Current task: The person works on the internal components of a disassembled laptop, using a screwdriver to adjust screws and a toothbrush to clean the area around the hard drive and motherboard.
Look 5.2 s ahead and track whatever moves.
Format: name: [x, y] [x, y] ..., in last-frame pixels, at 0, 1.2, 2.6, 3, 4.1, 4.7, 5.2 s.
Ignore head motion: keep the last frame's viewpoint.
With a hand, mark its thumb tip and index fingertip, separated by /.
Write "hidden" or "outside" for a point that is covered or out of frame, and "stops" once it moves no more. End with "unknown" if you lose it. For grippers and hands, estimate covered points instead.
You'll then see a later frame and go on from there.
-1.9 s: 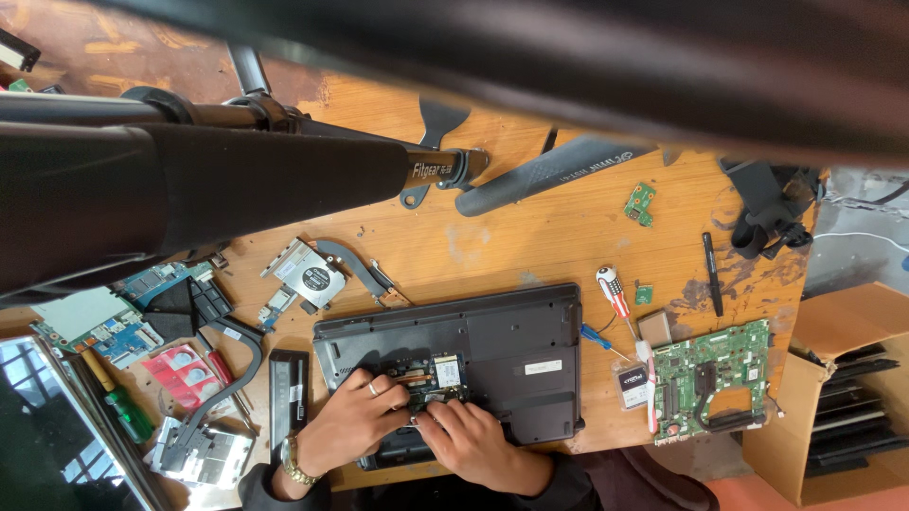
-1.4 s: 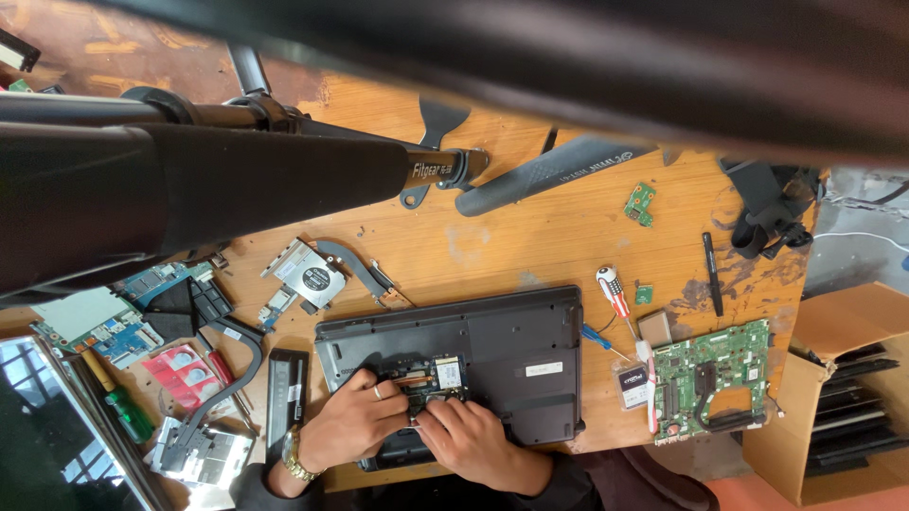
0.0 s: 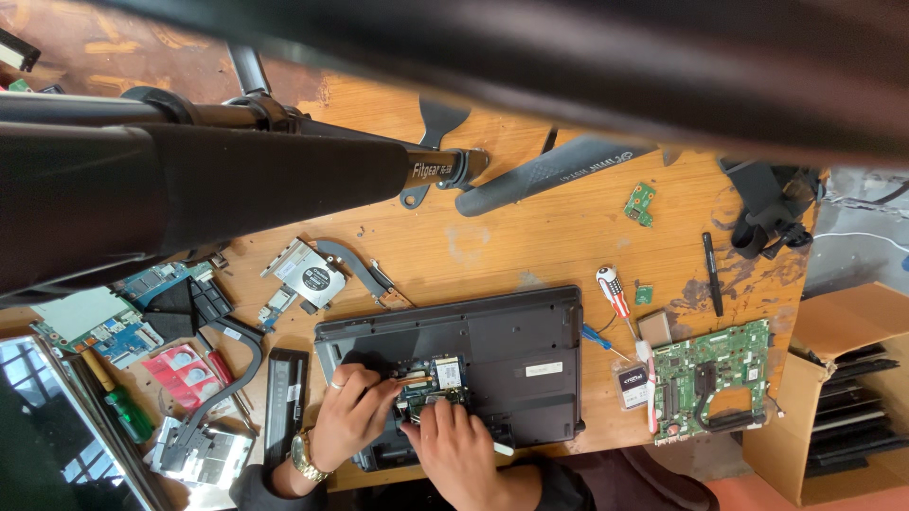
metal tweezers: [497, 447] [407, 429] hidden [623, 362] hidden [393, 438] [393, 442]
left hand: [397, 392]/[394, 380] [388, 377]/[379, 373] [389, 374]/[381, 370] [391, 379]/[381, 374] [390, 395]/[375, 391] stops
right hand: [406, 429]/[430, 421] [408, 425]/[415, 426] [580, 393]/[591, 368] [606, 377]/[612, 358] [400, 451]/[406, 432] [392, 432]/[396, 421] [394, 435]/[392, 421]

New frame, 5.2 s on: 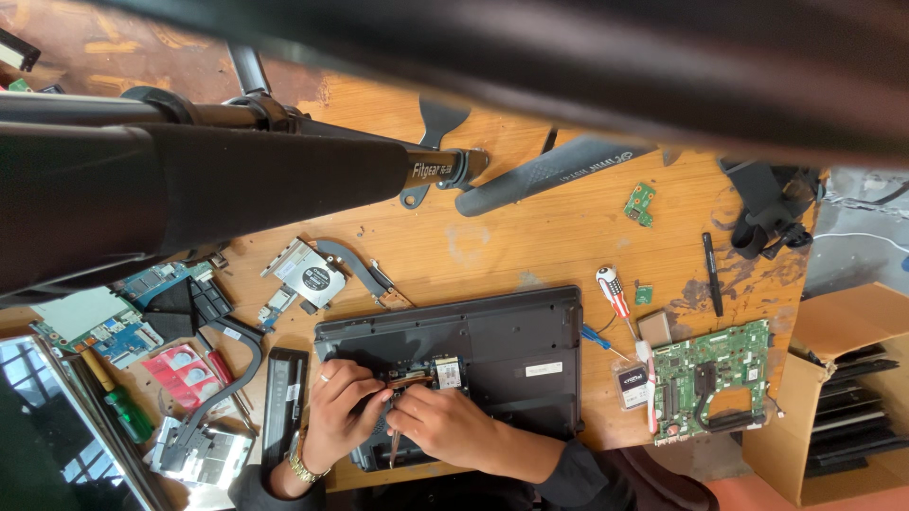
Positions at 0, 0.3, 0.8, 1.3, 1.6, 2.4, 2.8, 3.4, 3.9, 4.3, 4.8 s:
metal tweezers: [395, 441] [395, 440] [394, 440] [399, 438] [392, 429] [385, 418] [385, 416] hidden hidden hidden [412, 467]
left hand: [390, 391]/[379, 385] [391, 390]/[379, 383] [393, 390]/[381, 382] [394, 388]/[384, 380] [393, 385]/[385, 378] stops
right hand: [396, 434]/[394, 420] [395, 433]/[398, 421] [398, 430]/[397, 420] [393, 429]/[400, 419] [391, 420]/[398, 410] [396, 417]/[396, 404] [396, 417]/[397, 405] [391, 418]/[396, 405] [391, 420]/[404, 413] [406, 477]/[410, 471] [415, 482]/[413, 477]

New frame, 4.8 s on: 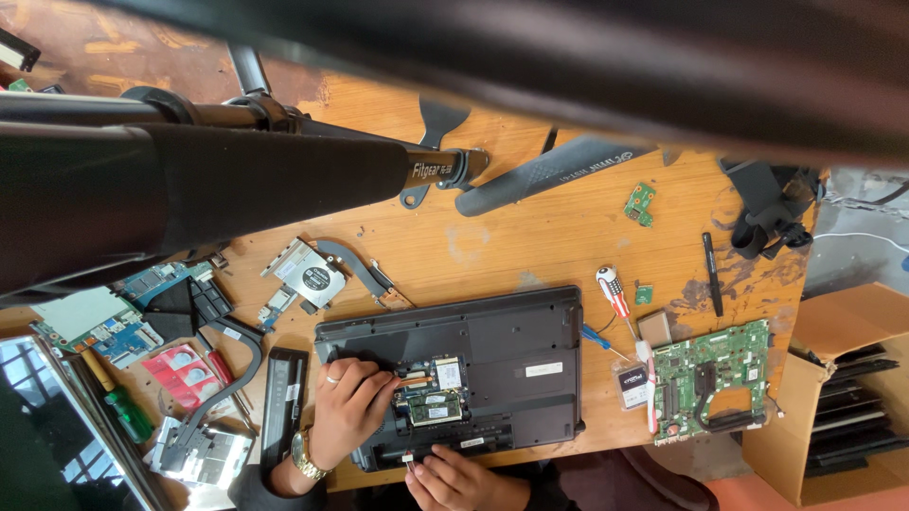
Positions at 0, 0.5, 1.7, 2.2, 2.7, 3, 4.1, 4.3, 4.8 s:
pink and white toothbrush: [650, 386] [650, 386] [650, 386] [659, 365] [649, 387] stops
metal tweezers: [411, 468] [417, 459] [538, 476] [597, 374] stops
small blue screwdriver: [602, 342] [602, 342] [602, 342] [607, 335] [620, 325] stops
left hand: [397, 382]/[388, 375] [405, 462]/[403, 443] [384, 441]/[406, 430] [395, 450]/[408, 448] [395, 455]/[409, 451] [391, 455]/[401, 450] [330, 379]/[330, 364] stops
right hand: [414, 483]/[411, 478] [418, 470]/[415, 468] [528, 438]/[533, 436] [624, 388]/[614, 365] [422, 461]/[419, 448] [415, 459]/[418, 448] [415, 454]/[413, 433] [412, 455]/[411, 432] [390, 473]/[397, 438]

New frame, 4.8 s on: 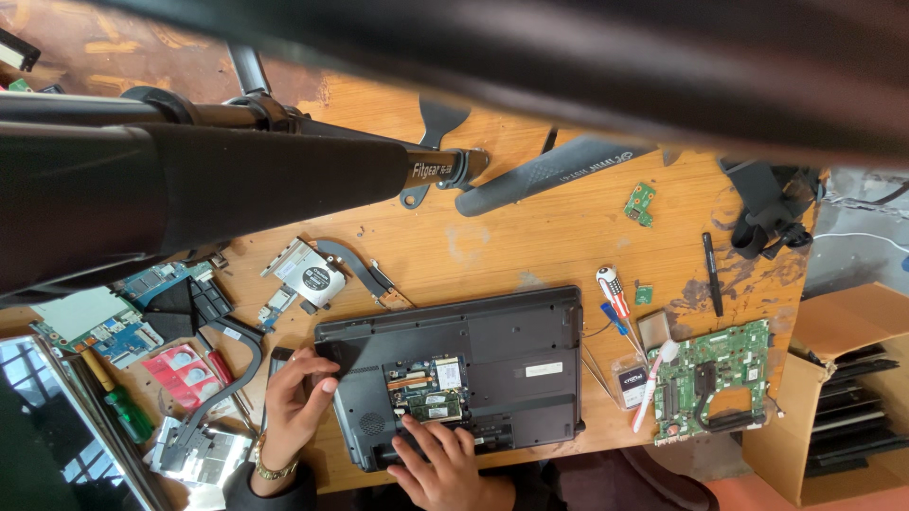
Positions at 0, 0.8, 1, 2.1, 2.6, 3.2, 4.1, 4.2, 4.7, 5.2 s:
pink and white toothbrush: [649, 386] [649, 386] [649, 386] [649, 386] [673, 407] [462, 457] [446, 451] [456, 450] [462, 457] [457, 451]
small coin cell battery: hidden hidden hidden [423, 429] [419, 422] [408, 442] hidden hidden hidden hidden
left hand: [336, 379]/[333, 369] [338, 382]/[334, 370] [347, 382]/[340, 371] [415, 438]/[415, 429] [416, 434]/[411, 420] [405, 441]/[410, 431] stops
right hand: [390, 472]/[397, 437] [406, 428]/[402, 406] [403, 436]/[403, 424] [644, 402]/[663, 405] [661, 420]/[667, 412] [479, 462]/[478, 448] [472, 452]/[467, 443] [482, 450]/[477, 442] [484, 459]/[481, 447] [484, 455]/[476, 441]

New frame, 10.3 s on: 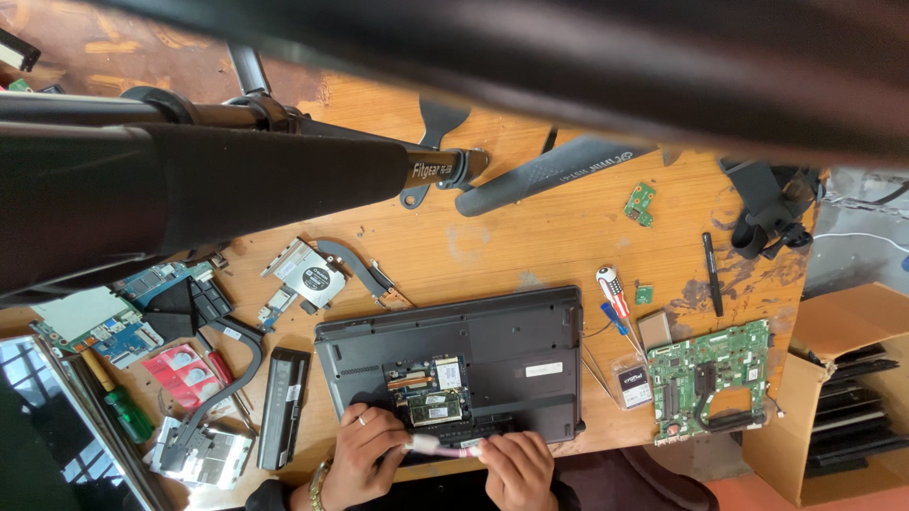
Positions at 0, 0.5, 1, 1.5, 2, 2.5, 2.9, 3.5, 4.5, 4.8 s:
pink and white toothbrush: [462, 451] [450, 453] [446, 468] [455, 459] [454, 460] [468, 456] [460, 454] [646, 409] [636, 389] [636, 389]
right hand: [487, 454]/[488, 446] [470, 458]/[469, 444] [463, 471]/[465, 457] [473, 463]/[477, 451] [469, 461]/[472, 447] [482, 460]/[481, 442] [475, 459]/[473, 440] [645, 423]/[650, 414] [402, 446]/[406, 439] [405, 443]/[412, 438]

